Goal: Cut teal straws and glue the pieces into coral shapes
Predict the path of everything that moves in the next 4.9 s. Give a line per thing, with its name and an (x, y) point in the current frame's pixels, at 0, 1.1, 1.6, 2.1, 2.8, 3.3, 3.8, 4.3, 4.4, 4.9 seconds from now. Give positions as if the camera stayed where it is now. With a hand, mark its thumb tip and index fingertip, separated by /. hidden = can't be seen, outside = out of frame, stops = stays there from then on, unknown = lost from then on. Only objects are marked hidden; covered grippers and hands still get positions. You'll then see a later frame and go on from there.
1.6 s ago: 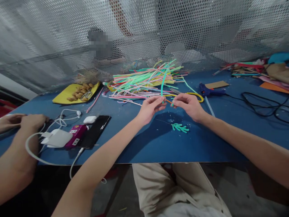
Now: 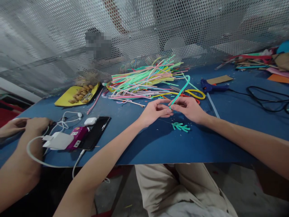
long teal pipe cleaner: (182, 92) (177, 67) (163, 66) (156, 66) (164, 61) (178, 79) (177, 85) (175, 106) (175, 106) (170, 109)
red and yellow handled scissors: (185, 93) (183, 93) (183, 93) (185, 89) (181, 99) (175, 105) (175, 108) (174, 108) (174, 106) (184, 89)
left hand: (173, 112)/(171, 102) (162, 98)/(163, 98) (156, 93)/(156, 93) (153, 91)/(153, 93) (155, 92)/(156, 93) (164, 101)/(163, 103) (164, 102)/(163, 105) (162, 102)/(161, 104) (159, 98)/(158, 102) (157, 108)/(158, 107)
right hand: (171, 108)/(170, 108) (188, 97)/(188, 93) (189, 99)/(191, 91) (188, 96)/(193, 88) (176, 110)/(185, 106) (171, 118)/(181, 115) (169, 120)/(180, 117) (167, 117)/(182, 117) (168, 116)/(182, 114) (176, 96)/(184, 100)

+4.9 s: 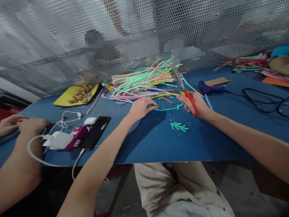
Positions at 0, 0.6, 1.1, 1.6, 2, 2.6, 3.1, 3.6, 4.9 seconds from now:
long teal pipe cleaner: (169, 109) (168, 103) (160, 76) (179, 94) (180, 93) (181, 91) stops
red and yellow handled scissors: (182, 90) (187, 91) (184, 92) (190, 89) (187, 90) (183, 91) stops
left hand: (157, 108)/(157, 108) (155, 104)/(156, 104) (152, 93)/(153, 95) (169, 106)/(169, 106) (171, 108)/(171, 110) (169, 110)/(167, 111) (168, 112)/(168, 112) (169, 112)/(168, 112) (172, 110)/(172, 111)
right hand: (175, 97)/(183, 100) (179, 96)/(186, 101) (177, 99)/(183, 104) (173, 103)/(179, 99) (172, 103)/(180, 100) (173, 103)/(180, 100) (172, 103)/(179, 101) stops

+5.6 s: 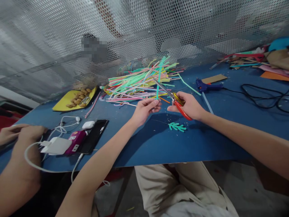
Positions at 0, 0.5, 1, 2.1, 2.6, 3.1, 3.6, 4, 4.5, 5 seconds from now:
long teal pipe cleaner: (159, 77) (157, 79) (164, 89) (165, 89) (160, 100) stops
red and yellow handled scissors: (173, 98) (175, 102) (172, 107) (170, 109) (170, 107) (177, 93) (174, 99) (177, 94) (174, 97) (173, 96)
left hand: (159, 102)/(159, 102) (154, 100)/(155, 100) (156, 104)/(156, 106) (157, 105)/(156, 107) (156, 102)/(155, 105) (157, 102)/(158, 104) (166, 110)/(165, 110) (166, 109)/(163, 102) (167, 113)/(164, 101) (167, 112)/(164, 112)
right hand: (167, 111)/(176, 104) (172, 115)/(182, 108) (169, 120)/(180, 116) (166, 121)/(177, 118) (163, 117)/(175, 115) (170, 101)/(180, 103) (167, 110)/(172, 105) stops

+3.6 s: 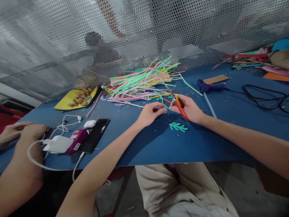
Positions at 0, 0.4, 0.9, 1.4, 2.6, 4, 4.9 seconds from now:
long teal pipe cleaner: (162, 99) (162, 99) (162, 99) (162, 99) (162, 99) (161, 99) (165, 84)
red and yellow handled scissors: (175, 99) (179, 95) (175, 97) (175, 96) (175, 98) (172, 99) (179, 91)
short teal pipe cleaner piece: (166, 108) (167, 107) (167, 108) (167, 109) (173, 112) (169, 108) (170, 103)
left hand: (167, 110)/(166, 110) (168, 109)/(164, 102) (169, 113)/(165, 101) (168, 112)/(165, 112) (153, 107)/(152, 110) (166, 110)/(163, 110) (160, 99)/(159, 97)
right hand: (169, 111)/(174, 105) (169, 111)/(174, 104) (168, 112)/(174, 104) (169, 110)/(174, 104) (170, 108)/(176, 105) (172, 110)/(175, 104) (172, 105)/(176, 99)

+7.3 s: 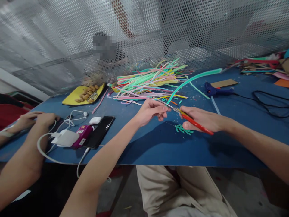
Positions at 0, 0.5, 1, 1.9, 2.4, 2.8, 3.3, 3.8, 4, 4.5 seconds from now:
long teal pipe cleaner: (189, 81) (188, 82) (188, 105) (188, 105) (181, 97) (181, 88) (185, 88) stops
red and yellow handled scissors: (180, 112) (179, 113) (177, 107) (185, 103) (202, 84) (203, 85) (209, 89) (208, 90) stops
short teal pipe cleaner piece: hidden hidden hidden (143, 89) (158, 94) (174, 106) (178, 110) stops
left hand: (169, 108)/(169, 111) (168, 107)/(168, 110) (166, 102)/(166, 104) (145, 88)/(145, 90) (161, 96)/(161, 96) (179, 111)/(177, 112) (181, 113)/(180, 117) (181, 113)/(179, 118) (181, 114)/(179, 118) (181, 114)/(182, 116)
right hand: (179, 127)/(186, 122) (174, 126)/(184, 122) (175, 118)/(182, 116) (192, 107)/(189, 104) (188, 98)/(195, 93) (181, 103)/(190, 99) (182, 104)/(194, 100) stops

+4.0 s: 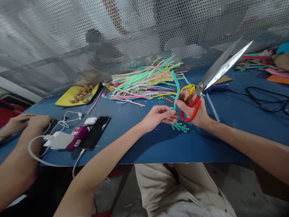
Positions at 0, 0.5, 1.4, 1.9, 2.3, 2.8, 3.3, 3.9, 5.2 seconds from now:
long teal pipe cleaner: (178, 87) (179, 88) (177, 85) (168, 84) (147, 70) (161, 77) (167, 78) (163, 79) hidden
red and yellow handled scissors: (200, 87) (201, 88) (199, 88) (194, 89) (181, 95) (176, 106) (175, 107) (175, 110) (186, 97)
short teal pipe cleaner piece: (172, 108) (173, 108) (170, 106) (168, 104) (149, 92) (158, 100) (158, 102) (158, 102) hidden
left hand: (176, 112)/(174, 116) (176, 112)/(177, 114) (174, 110)/(173, 113) (173, 108)/(171, 111) (154, 95)/(155, 97) (162, 103)/(161, 106) (162, 105)/(162, 108) (161, 105)/(162, 108) (156, 103)/(155, 103)
right hand: (176, 102)/(187, 99) (176, 101)/(187, 99) (176, 101)/(186, 99) (175, 102)/(183, 100) (177, 105)/(186, 102) (172, 115)/(183, 113) (172, 118)/(181, 116) (169, 121)/(180, 120) (186, 104)/(195, 102)

